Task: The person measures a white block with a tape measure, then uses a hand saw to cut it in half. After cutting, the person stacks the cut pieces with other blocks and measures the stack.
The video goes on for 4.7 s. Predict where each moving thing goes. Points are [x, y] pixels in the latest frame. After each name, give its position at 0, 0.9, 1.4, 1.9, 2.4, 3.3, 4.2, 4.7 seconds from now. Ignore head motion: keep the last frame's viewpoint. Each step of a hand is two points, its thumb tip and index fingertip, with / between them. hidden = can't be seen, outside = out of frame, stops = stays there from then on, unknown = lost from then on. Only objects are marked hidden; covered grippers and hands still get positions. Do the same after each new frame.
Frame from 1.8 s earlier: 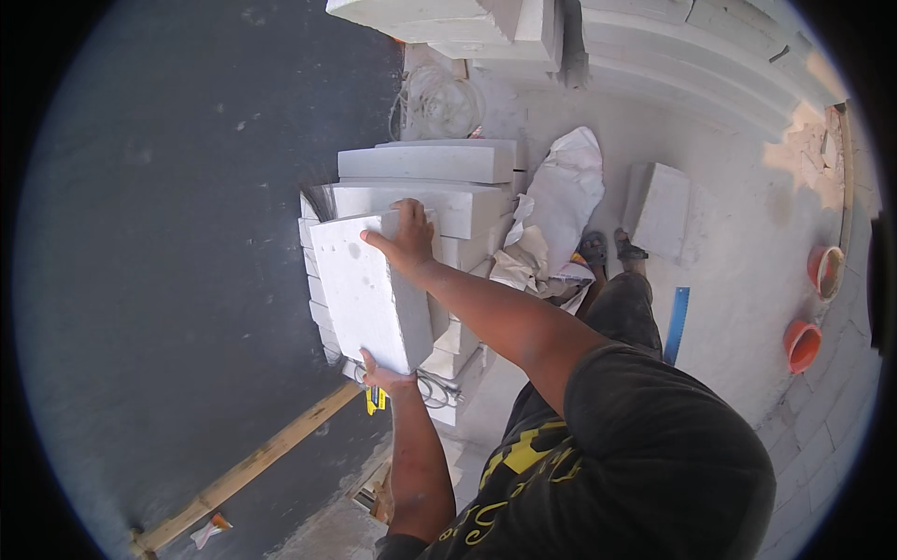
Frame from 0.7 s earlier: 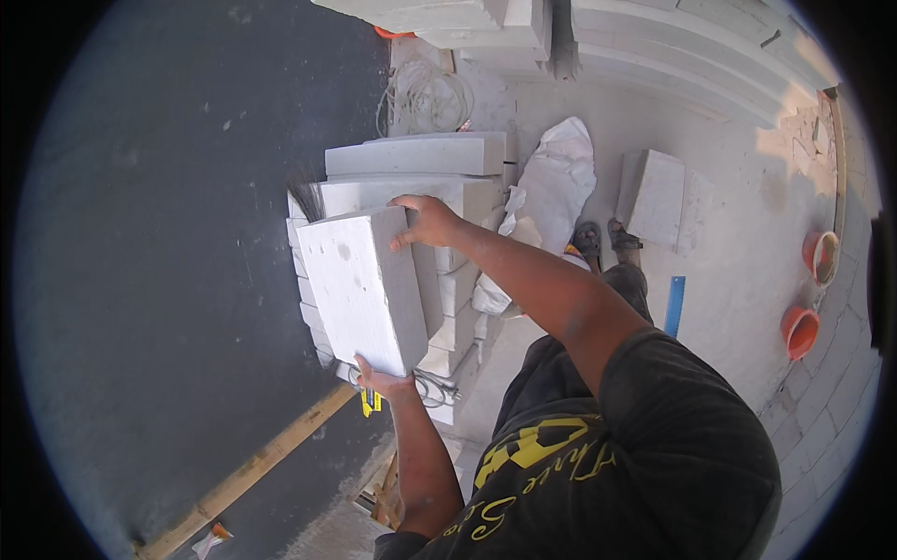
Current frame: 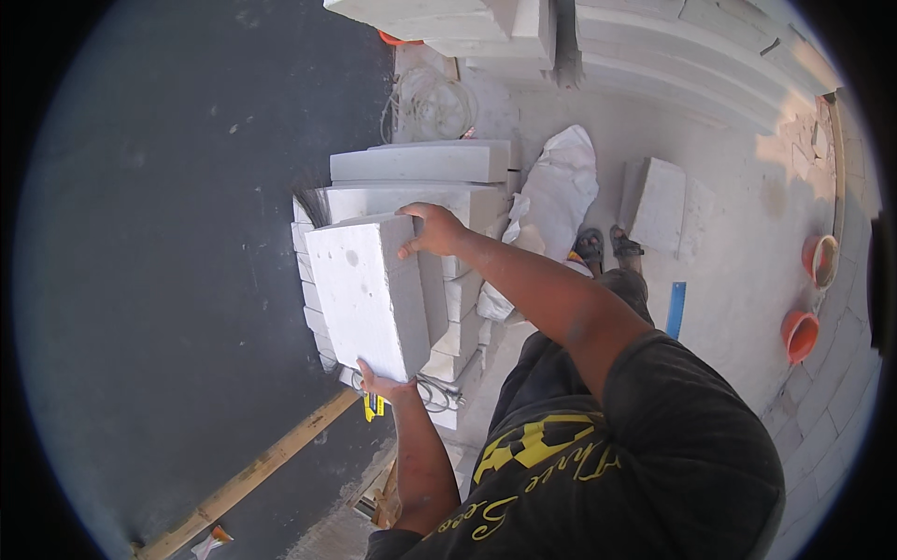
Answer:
right hand: [402, 257]/[401, 213] [453, 262]/[462, 215] [395, 306]/[408, 246] unknown

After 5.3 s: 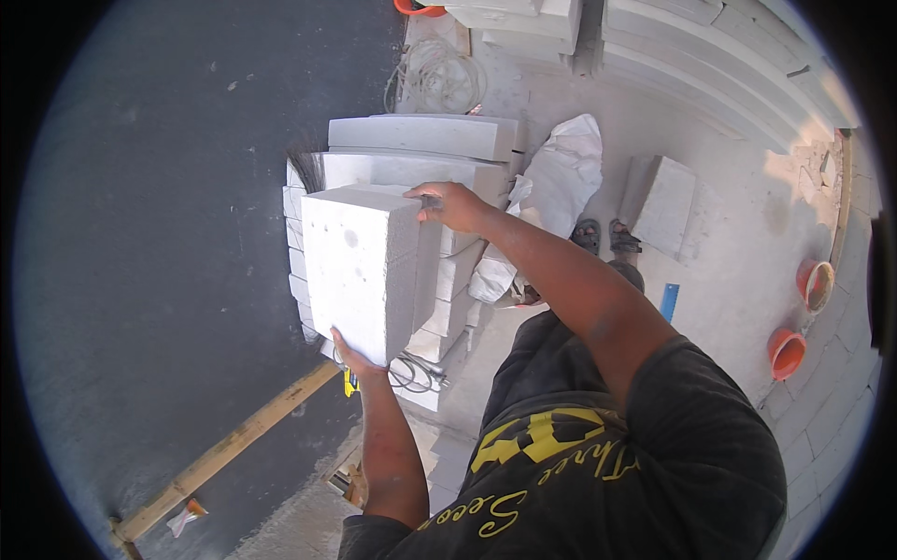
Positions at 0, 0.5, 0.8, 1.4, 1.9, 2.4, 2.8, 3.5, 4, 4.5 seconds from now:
left hand: [334, 329]/[346, 312] [336, 325]/[348, 308] [340, 322]/[351, 305] [502, 375]/[505, 371] [527, 392]/[531, 396] [516, 450]/[518, 444] [511, 441]/[513, 435] [514, 369]/[515, 355] [501, 369]/[503, 364] [498, 373]/[501, 357]
right hand: [420, 220]/[409, 196] [582, 229]/[582, 209] [706, 281]/[714, 274] [719, 383]/[725, 375] [715, 355]/[719, 344] [666, 395]/[673, 391] [670, 410]/[677, 414] [852, 258]/[854, 243] unknown

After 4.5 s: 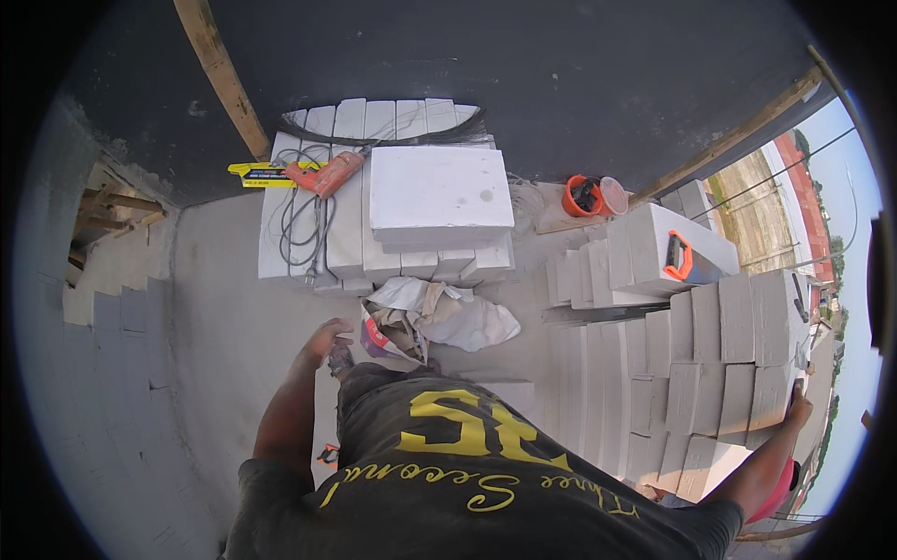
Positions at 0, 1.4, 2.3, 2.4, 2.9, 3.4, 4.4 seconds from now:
orange and gray tape measure: [799, 388] [495, 351] [554, 226] [545, 216] [539, 198] stops
left hand: [344, 326]/[346, 323] [469, 346]/[463, 346] [372, 206]/[370, 213] stops
right hand: [793, 382]/[798, 399] [503, 361]/[490, 331] [550, 229]/[548, 225] [542, 217]/[540, 213] [535, 198]/[531, 200] stops

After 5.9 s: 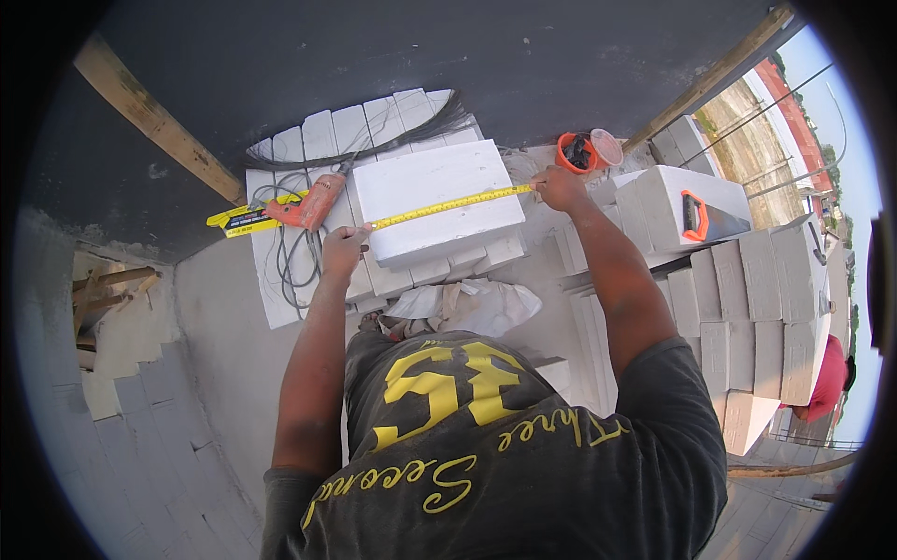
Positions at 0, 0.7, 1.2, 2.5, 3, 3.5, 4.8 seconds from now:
orange and gray tape measure: [542, 185] [545, 184] [544, 183] [545, 186] [540, 186] [545, 240] [360, 443]
left hand: [368, 224]/[365, 233] [381, 219]/[393, 224] [381, 218]/[395, 222] [388, 222]/[366, 225] [376, 223]/[365, 233] [393, 224]/[384, 197] [389, 412]/[381, 429]
right hand: [535, 186]/[533, 183] [537, 185]/[537, 183] [536, 182]/[535, 181] [541, 187]/[538, 187] [537, 187]/[535, 186] [538, 235]/[534, 232] unknown

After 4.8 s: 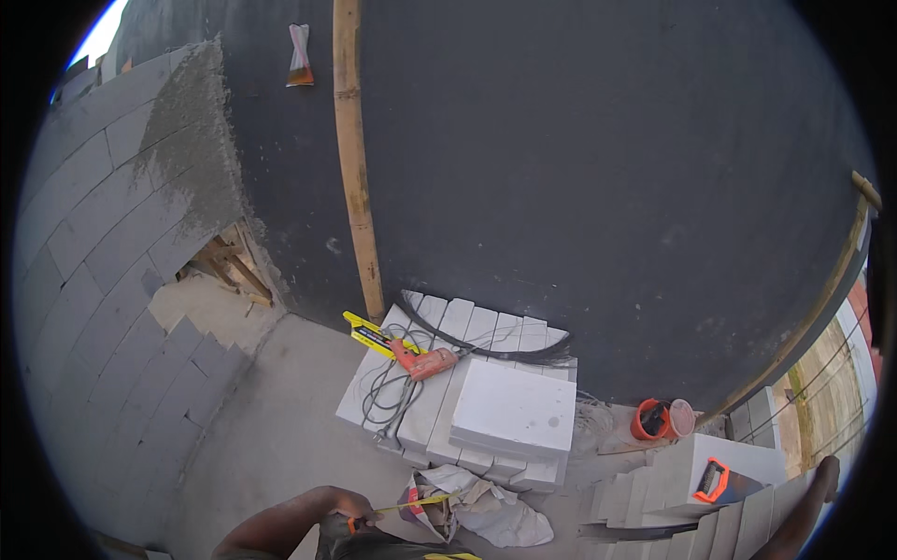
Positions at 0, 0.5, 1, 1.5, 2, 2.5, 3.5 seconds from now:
orange and gray tape measure: [345, 522] [285, 535] [202, 551] hidden hidden hidden [253, 548]
left hand: [384, 521]/[368, 527] [312, 528]/[304, 534] [204, 519]/[205, 532] outside outside outside outside

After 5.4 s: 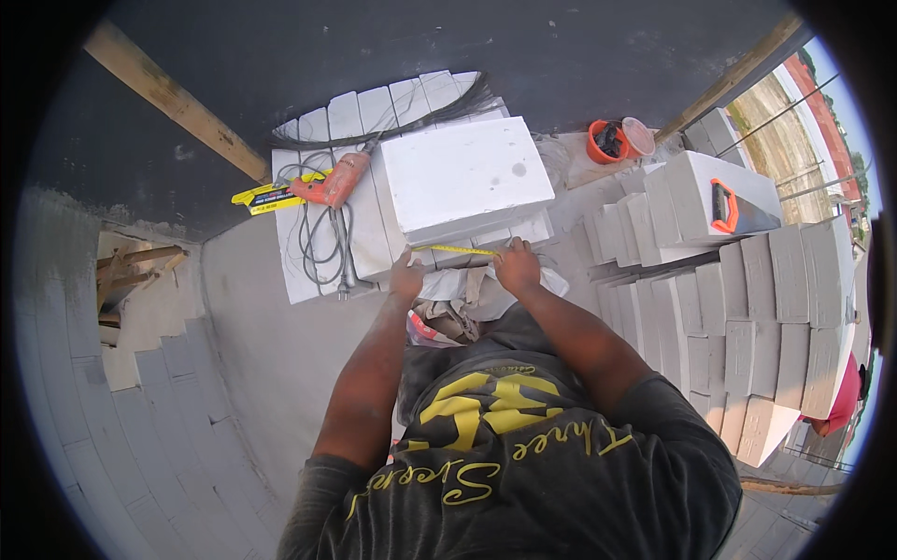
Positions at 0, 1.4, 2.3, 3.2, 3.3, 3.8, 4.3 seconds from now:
orange and gray tape measure: [507, 253] [564, 211] stops
left hand: [422, 264]/[412, 246] [410, 251]/[406, 249] stops
right hand: [500, 260]/[504, 254] [556, 216]/[556, 209] stops

